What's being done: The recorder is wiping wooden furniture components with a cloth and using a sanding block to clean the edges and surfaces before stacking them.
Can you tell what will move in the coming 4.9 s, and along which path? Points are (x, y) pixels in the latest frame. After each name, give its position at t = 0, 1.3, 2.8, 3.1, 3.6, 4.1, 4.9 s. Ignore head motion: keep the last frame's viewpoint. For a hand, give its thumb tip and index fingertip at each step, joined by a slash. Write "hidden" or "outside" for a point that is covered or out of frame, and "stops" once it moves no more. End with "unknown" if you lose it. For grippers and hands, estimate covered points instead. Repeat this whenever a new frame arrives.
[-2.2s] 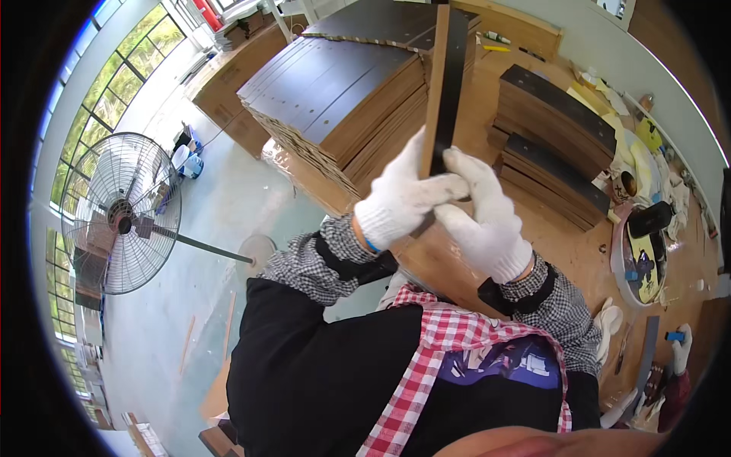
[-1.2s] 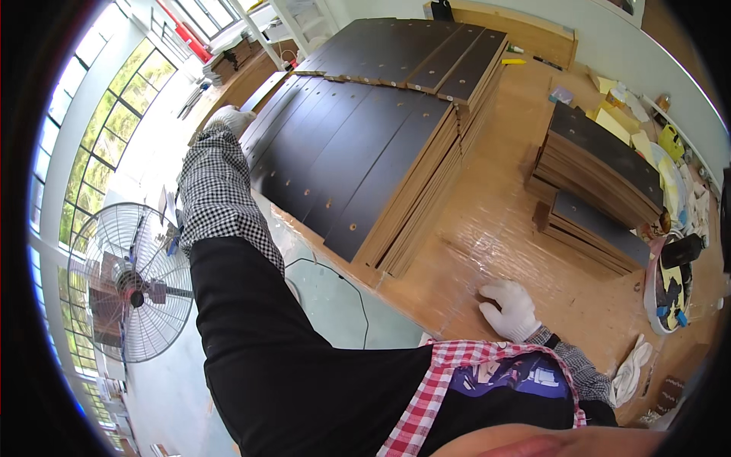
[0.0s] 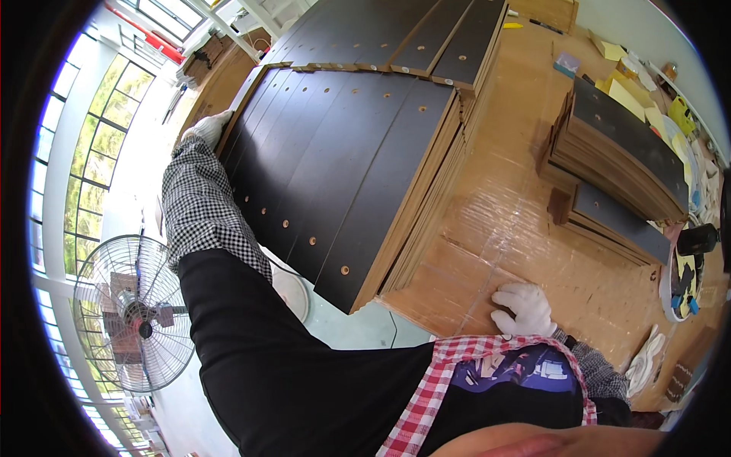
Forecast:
dark laminated wooden slat: (239, 107) (307, 127) hidden hidden hidden hidden hidden
dark laminated wooden slat: (623, 219) (623, 219) (579, 254) (581, 255) (585, 257) (575, 259) (567, 261)
off-white wiping cloth: (645, 360) (645, 360) (563, 236) (607, 250) (643, 284) (625, 280) (600, 263)
left hand: (226, 110)/(224, 120) (552, 197)/(534, 142) (540, 258)/(545, 226) (550, 263)/(554, 228) (543, 261)/(550, 226) (535, 232)/(536, 191) (529, 258)/(535, 228)
right hand: (497, 313)/(497, 299) (616, 286)/(629, 271) (553, 258)/(561, 247) (599, 252)/(599, 249) (640, 278)/(648, 272) (613, 290)/(621, 277) (583, 274)/(592, 264)

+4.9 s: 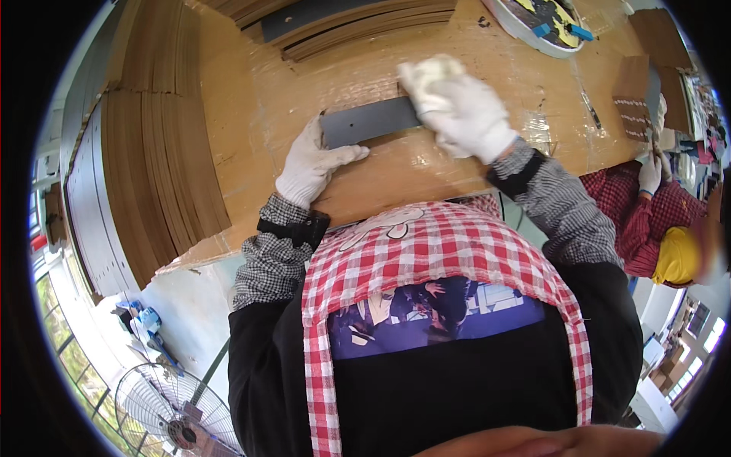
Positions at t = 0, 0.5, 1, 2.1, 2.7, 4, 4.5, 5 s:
off-white wiping cloth: (433, 87) (562, 117) stops
blue sanding block: (541, 30) (541, 30) (476, 46) (417, 80) (411, 80) (515, 71) (519, 78) (524, 57)
left hand: (354, 145)/(341, 112) (325, 125)/(337, 113) (342, 131)/(339, 119) (347, 130)/(343, 121) (349, 131)/(344, 119) (326, 117)/(334, 113) (280, 108)/(313, 114) (330, 134)/(329, 107)
right hand: (427, 112)/(432, 94) (561, 49)/(566, 31) (482, 48)/(473, 27) (419, 89)/(401, 69) (416, 87)/(398, 67) (520, 77)/(510, 63) (527, 71)/(516, 61) (534, 58)/(519, 44)

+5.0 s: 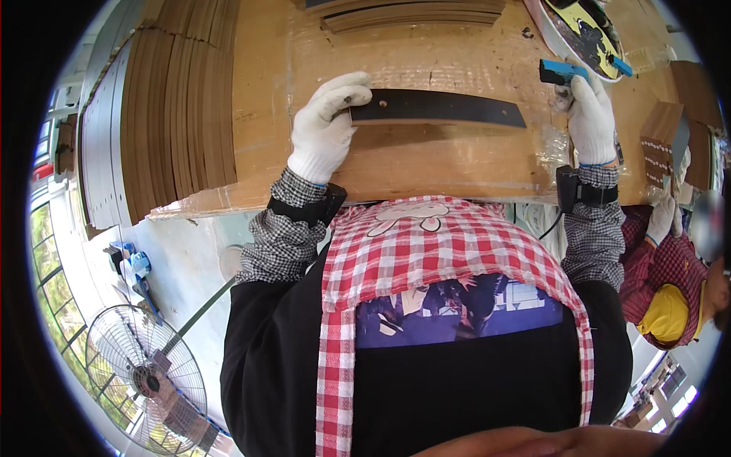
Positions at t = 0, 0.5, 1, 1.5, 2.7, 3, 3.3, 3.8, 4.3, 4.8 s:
dark laminated wooden slat: (436, 106) (433, 110) (431, 106) (431, 28) (51, 169) (73, 160) (77, 156) (81, 165) stops
blue sanding block: (562, 73) (549, 79) (541, 71) (553, 33) (352, 70) (367, 75) (364, 78) (362, 81) (360, 84) (357, 89)
left hand: (356, 108)/(360, 81) (343, 99)/(349, 87) (351, 94)/(354, 84) (320, 54)/(343, 51) (74, 206)/(59, 196) (85, 190)/(77, 182) (86, 189)/(78, 181) (91, 187)/(73, 194) (90, 184)/(81, 192) (83, 183)/(80, 191)
right hand: (572, 77)/(560, 60) (559, 83)/(551, 68) (529, 103)/(546, 67) (530, 73)/(554, 39) (377, 95)/(377, 60) (387, 98)/(390, 71) (388, 104)/(390, 76) (391, 108)/(390, 80) (392, 112)/(388, 86) (389, 114)/(386, 89)

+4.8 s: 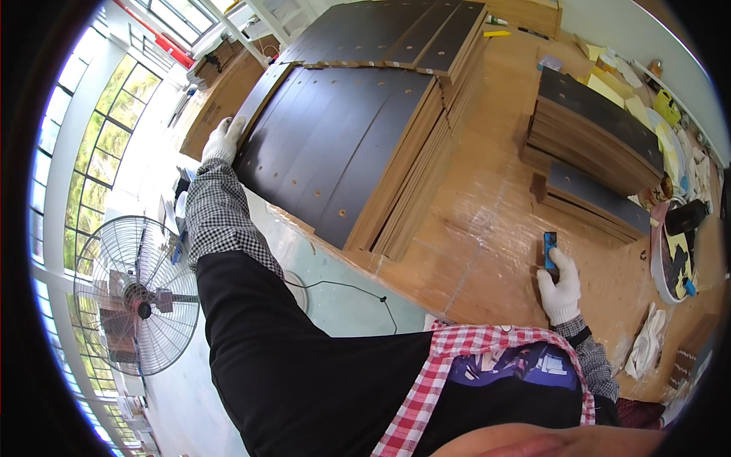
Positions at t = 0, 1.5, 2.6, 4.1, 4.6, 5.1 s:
dark laminated wooden slat: (256, 101) (272, 103) hidden hidden hidden hidden
dark laminated wooden slat: (600, 195) (565, 162) (556, 266) (563, 270) stops
off-white wiping cloth: (646, 342) (646, 342) (576, 253) (571, 242) (627, 290) (626, 290)
blue sanding block: (549, 250) (667, 268) stops
left hand: (242, 117)/(228, 117) (505, 164)/(500, 122) (518, 278)/(524, 245) (520, 267)/(522, 239) (509, 275)/(514, 241) (499, 255)/(506, 232)
right hand: (544, 272)/(553, 252) (634, 307)/(657, 289) (558, 258)/(559, 256) (545, 259)/(546, 247) (611, 295)/(613, 295) (610, 299)/(616, 292)

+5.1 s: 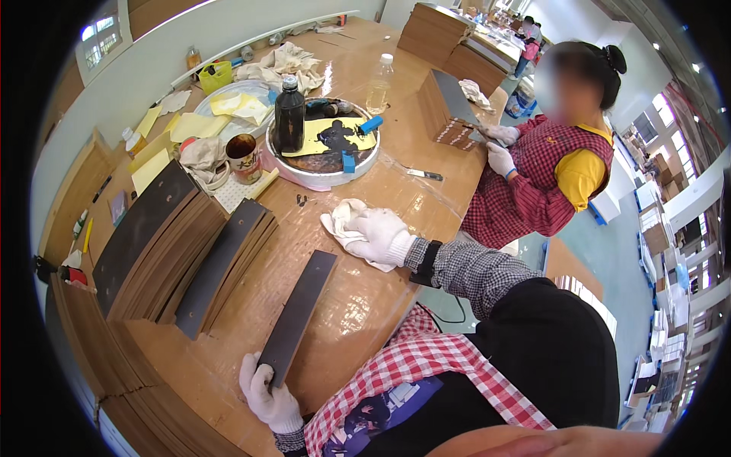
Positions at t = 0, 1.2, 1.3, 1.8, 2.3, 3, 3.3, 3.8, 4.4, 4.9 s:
off-white wiping cloth: (348, 226) (348, 226) (346, 228) (347, 228) (347, 228) (348, 228) (345, 226) (340, 228) (275, 334) (349, 227)
left hand: (275, 372)/(253, 365) (296, 382)/(255, 357) (296, 384)/(255, 359) (291, 384)/(254, 360) (289, 383)/(251, 359) (289, 384)/(253, 360) (292, 378)/(251, 356) (295, 379)/(257, 358) (297, 366)/(266, 347) (298, 370)/(265, 349)
right hand: (351, 247)/(348, 233) (352, 249)/(351, 231) (352, 250)/(351, 232) (351, 249)/(347, 233) (350, 248)/(348, 232) (352, 250)/(350, 233) (349, 247)/(347, 233) (344, 245)/(342, 232) (291, 340)/(288, 327) (340, 235)/(341, 219)

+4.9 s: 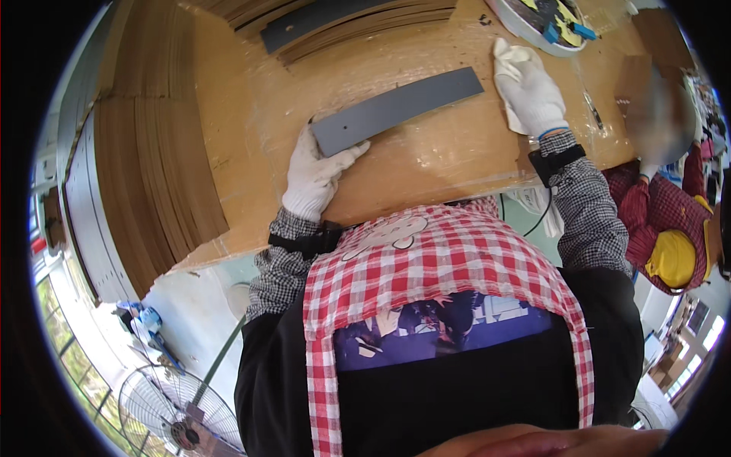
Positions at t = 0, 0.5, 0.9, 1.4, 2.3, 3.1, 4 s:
dark laminated wooden slat: (397, 105) (392, 104) (386, 102) (409, 56) (348, 21) (43, 250) (74, 214)
off-white wiping cloth: (512, 78) (544, 102) (551, 100) stops
left hand: (356, 152)/(339, 111) (345, 149)/(329, 112) (352, 143)/(336, 105) (330, 141)/(316, 82) (387, 155)/(345, 107) (80, 295)/(65, 295) (92, 250)/(82, 247)
right hand: (498, 76)/(505, 67) (539, 83)/(557, 65) (443, 100)/(431, 54) (457, 88)/(424, 103) (372, 94)/(344, 90) (331, 123)/(316, 121) (363, 89)/(342, 102)

